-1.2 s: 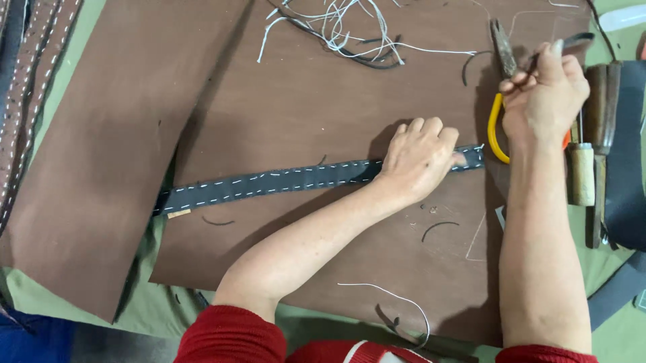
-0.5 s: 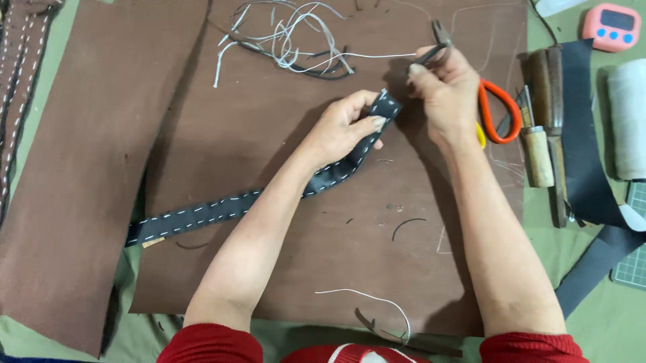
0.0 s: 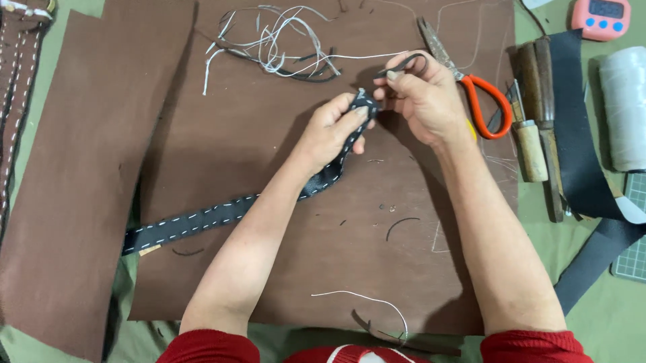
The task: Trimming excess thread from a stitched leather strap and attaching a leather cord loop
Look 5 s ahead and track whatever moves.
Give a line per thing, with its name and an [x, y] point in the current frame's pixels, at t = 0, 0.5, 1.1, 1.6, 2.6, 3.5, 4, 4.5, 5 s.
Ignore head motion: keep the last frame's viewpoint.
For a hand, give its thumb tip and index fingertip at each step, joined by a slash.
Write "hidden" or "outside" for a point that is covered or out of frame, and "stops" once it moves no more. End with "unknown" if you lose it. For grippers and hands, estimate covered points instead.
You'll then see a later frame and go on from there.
black leather strap with white stitching: [308, 189] [259, 202] stops
thin black leather cord: [420, 55] [424, 62] [411, 85] [390, 78] [390, 61] [389, 64] [386, 64] [381, 63] [381, 60]
left hand: [364, 112]/[368, 114] [375, 123]/[373, 89] [374, 121]/[375, 95] [355, 104]/[356, 85] [359, 103]/[360, 89] [358, 107]/[360, 105] [359, 107]/[359, 105] [356, 103]/[356, 99] [355, 102]/[356, 99]
right hand: [388, 77]/[392, 68] [387, 83]/[392, 73] [380, 93]/[379, 88] [386, 91]/[389, 82] [385, 75]/[387, 89] [381, 78]/[385, 94] [379, 81]/[384, 92] [373, 104]/[372, 92] [371, 104]/[376, 98]

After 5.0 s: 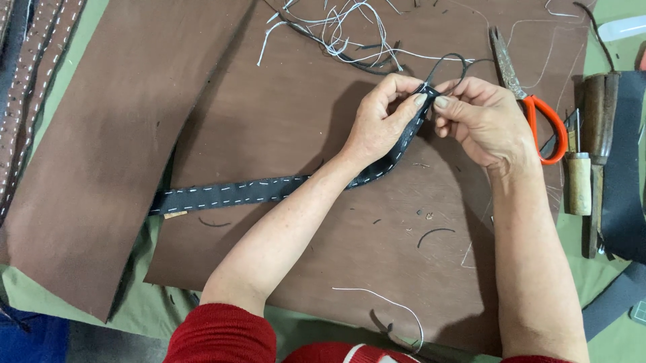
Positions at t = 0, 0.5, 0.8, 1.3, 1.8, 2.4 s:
left hand: [423, 97]/[424, 95] [417, 93]/[415, 83] [411, 85]/[410, 74] [412, 89]/[415, 82] [418, 89]/[416, 80] [416, 86]/[413, 78]

